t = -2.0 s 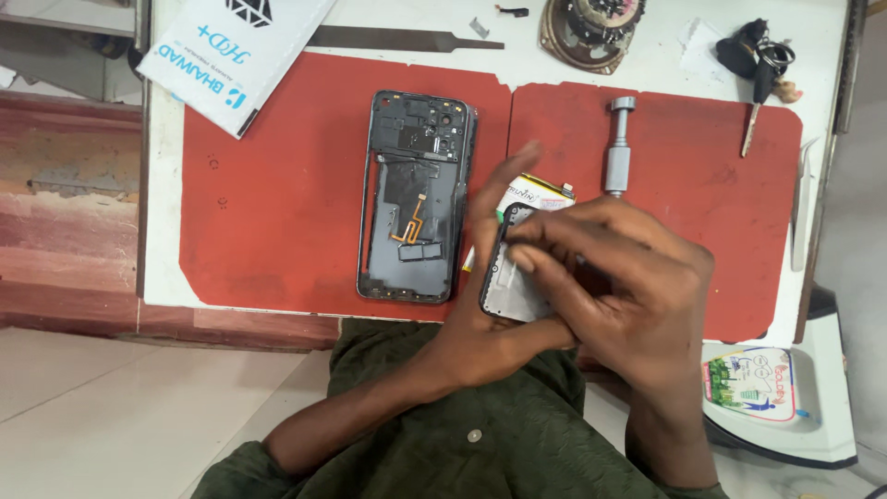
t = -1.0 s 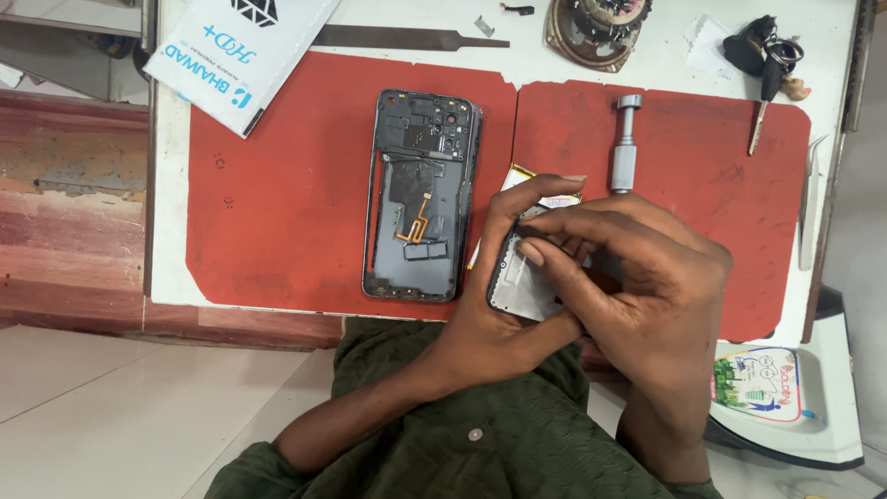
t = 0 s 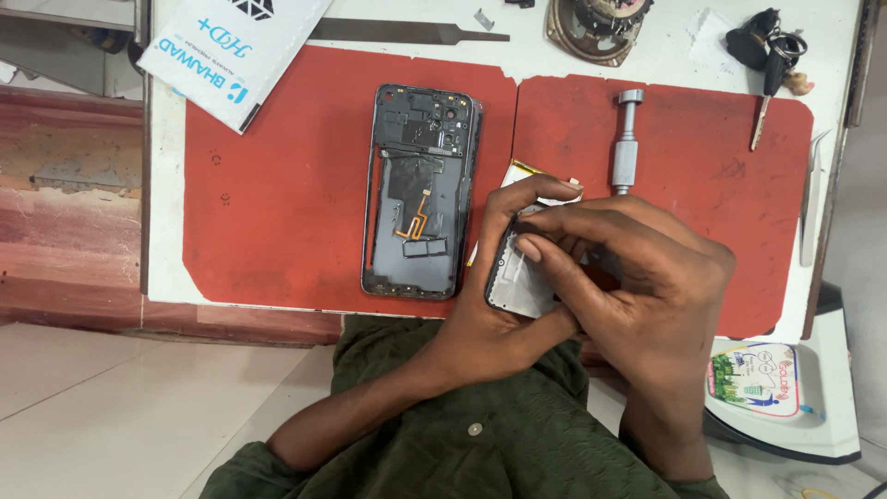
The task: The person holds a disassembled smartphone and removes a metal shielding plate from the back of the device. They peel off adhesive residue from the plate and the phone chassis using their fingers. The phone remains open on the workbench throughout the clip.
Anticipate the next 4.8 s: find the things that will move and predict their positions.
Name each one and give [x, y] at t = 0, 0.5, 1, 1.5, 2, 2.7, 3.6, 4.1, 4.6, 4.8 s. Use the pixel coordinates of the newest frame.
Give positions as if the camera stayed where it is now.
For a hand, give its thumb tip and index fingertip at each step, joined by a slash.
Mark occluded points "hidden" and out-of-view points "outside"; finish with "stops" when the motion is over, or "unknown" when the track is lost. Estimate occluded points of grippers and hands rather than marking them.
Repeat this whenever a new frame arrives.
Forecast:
left hand: [585, 310]/[555, 201] [587, 309]/[553, 198] [585, 308]/[548, 180] [578, 309]/[542, 173] [584, 315]/[549, 192] [575, 313]/[544, 222] [589, 313]/[548, 216] stops
right hand: [535, 243]/[544, 210] [534, 241]/[545, 211] [533, 234]/[544, 204] [532, 234]/[542, 206] [529, 265]/[530, 233] [526, 272]/[530, 241] [542, 277]/[540, 242] [537, 261]/[537, 228] [541, 253]/[543, 219] [538, 254]/[542, 218]

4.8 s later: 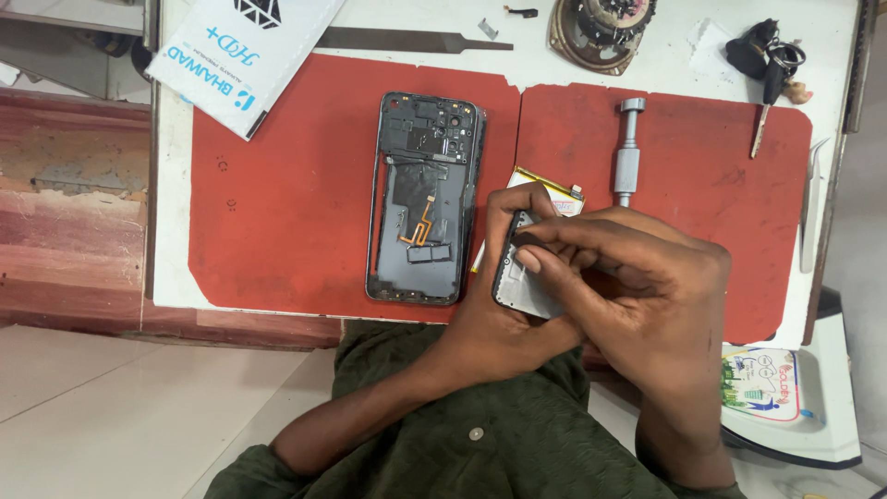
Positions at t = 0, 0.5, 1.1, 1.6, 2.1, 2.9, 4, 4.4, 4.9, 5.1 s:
silver metal phone plate with black rim: [531, 288] [526, 295] [528, 294] [546, 248] [544, 249] [546, 282] stops
left hand: [593, 308]/[545, 219] [587, 314]/[545, 221] [585, 315]/[549, 223] [585, 312]/[549, 219] [588, 320]/[545, 227] [587, 319]/[560, 169] [596, 315]/[565, 213] [598, 315]/[570, 200] [592, 319]/[569, 184] [590, 319]/[574, 195]
right hand: [539, 260]/[543, 224] [532, 272]/[534, 238] [535, 279]/[538, 250] [532, 289]/[533, 262] [541, 293]/[533, 268] [560, 232]/[569, 195] [553, 252]/[562, 215] [562, 235]/[576, 200] [560, 231]/[575, 200] [555, 240]/[568, 210]

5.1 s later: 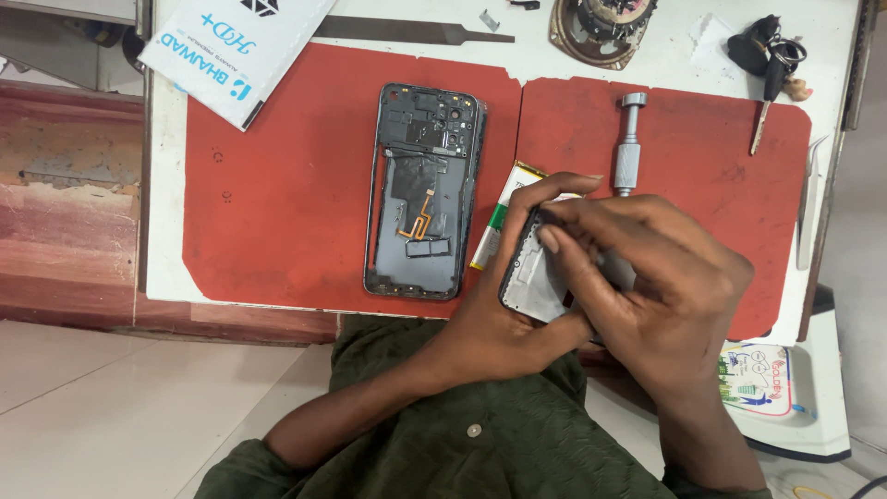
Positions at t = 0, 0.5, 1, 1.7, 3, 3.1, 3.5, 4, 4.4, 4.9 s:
silver metal phone plate with black rim: [545, 283] [542, 284] [547, 282] [541, 285] [533, 290] [532, 290] [548, 249] [545, 242] [568, 347] [536, 298]
left hand: [591, 317]/[576, 191] [590, 315]/[574, 183] [586, 317]/[582, 174] [577, 319]/[569, 185] [585, 317]/[570, 199] [585, 320]/[569, 200] [595, 320]/[571, 219] [596, 321]/[575, 225] [587, 309]/[584, 205] [488, 205]/[588, 187]
right hand: [557, 237]/[570, 206] [559, 230]/[573, 199] [565, 228]/[576, 196] [563, 231]/[577, 198] [542, 241]/[557, 213] [543, 247]/[554, 219] [521, 297]/[519, 271] [529, 308]/[519, 284] [572, 266]/[568, 232] [581, 211]/[598, 175]

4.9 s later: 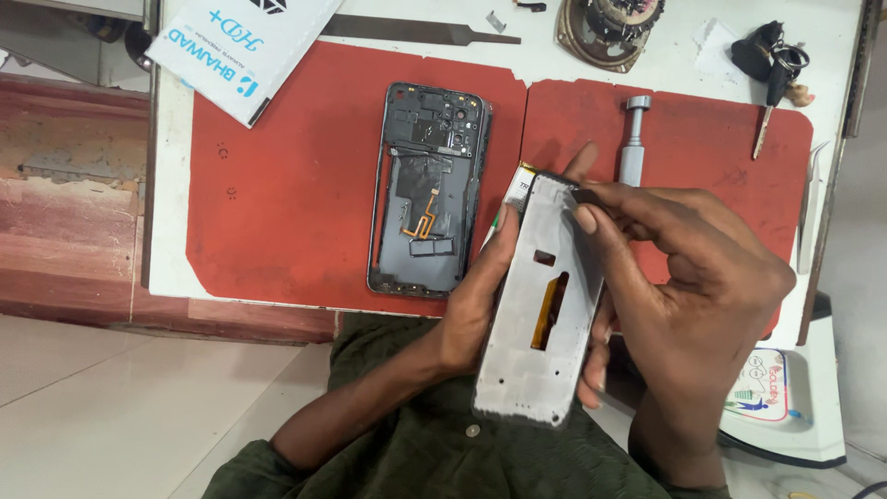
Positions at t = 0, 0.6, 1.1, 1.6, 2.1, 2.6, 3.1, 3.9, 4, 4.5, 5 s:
silver metal phone plate with black rim: [543, 299] [529, 285] [527, 282] [521, 286] [519, 289] stops
left hand: [497, 206]/[596, 191] [508, 213]/[586, 257] [506, 206]/[581, 265] [502, 211]/[587, 247] [501, 202]/[560, 168] [495, 203]/[566, 183] [493, 201]/[559, 188] [499, 206]/[568, 227] [498, 208]/[565, 246] [500, 202]/[568, 187] [500, 198]/[571, 180]
right hand: [590, 214]/[608, 178] [580, 189]/[601, 165] [577, 186]/[598, 163] [571, 191]/[589, 167] [561, 190]/[582, 167] [550, 193]/[569, 171] [534, 201]/[540, 173] [541, 204]/[547, 178] [541, 199]/[547, 174] [535, 218]/[544, 195] [527, 234]/[537, 213]

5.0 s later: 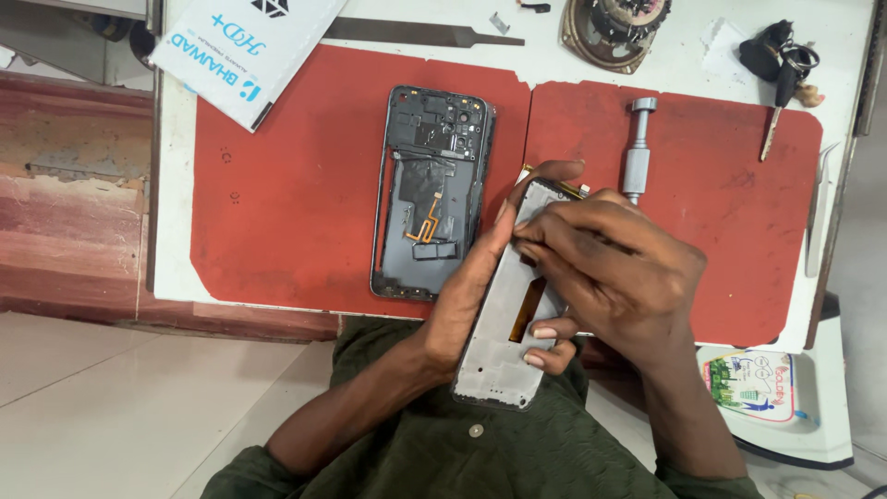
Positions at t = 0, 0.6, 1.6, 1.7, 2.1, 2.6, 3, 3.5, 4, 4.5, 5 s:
left hand: [501, 198]/[574, 180] [496, 196]/[571, 180] [503, 198]/[575, 179] [505, 198]/[579, 175] [500, 198]/[586, 220] [500, 201]/[583, 227] [506, 201]/[580, 219] [507, 198]/[585, 196] [505, 203]/[581, 237] [506, 203]/[583, 224] [505, 205]/[581, 205]
right hand: [529, 234]/[539, 213] [524, 253]/[535, 229] [558, 217]/[569, 184] [560, 215]/[572, 180] [559, 202]/[574, 172] [549, 205]/[560, 175] [550, 208]/[557, 180] [549, 220]/[558, 190] [559, 202]/[568, 173] [559, 196]/[572, 168] [554, 206]/[563, 175]

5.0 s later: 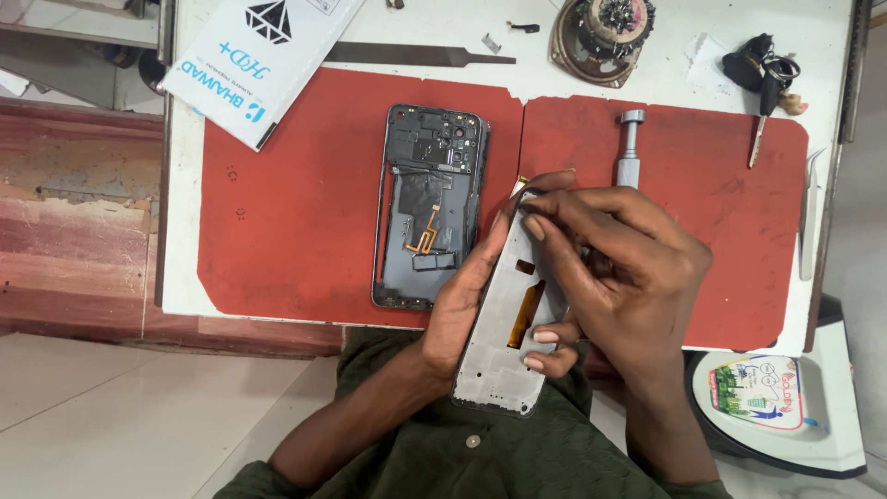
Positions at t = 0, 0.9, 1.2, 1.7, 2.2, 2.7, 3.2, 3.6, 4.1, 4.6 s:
left hand: [496, 218]/[569, 216] [509, 221]/[571, 217] [505, 213]/[567, 202] [499, 214]/[567, 244] [499, 208]/[558, 202] [492, 220]/[559, 242] [485, 215]/[561, 222] [496, 205]/[566, 198] [494, 210]/[555, 209] [495, 204]/[555, 208]
right hand: [542, 218]/[549, 189] [559, 211]/[565, 186] [539, 236]/[547, 207] [527, 267]/[534, 235] [521, 286]/[527, 255] [515, 282]/[526, 253] [516, 283]/[524, 254] [515, 285]/[524, 257] [518, 293]/[521, 266] [519, 308]/[520, 279]

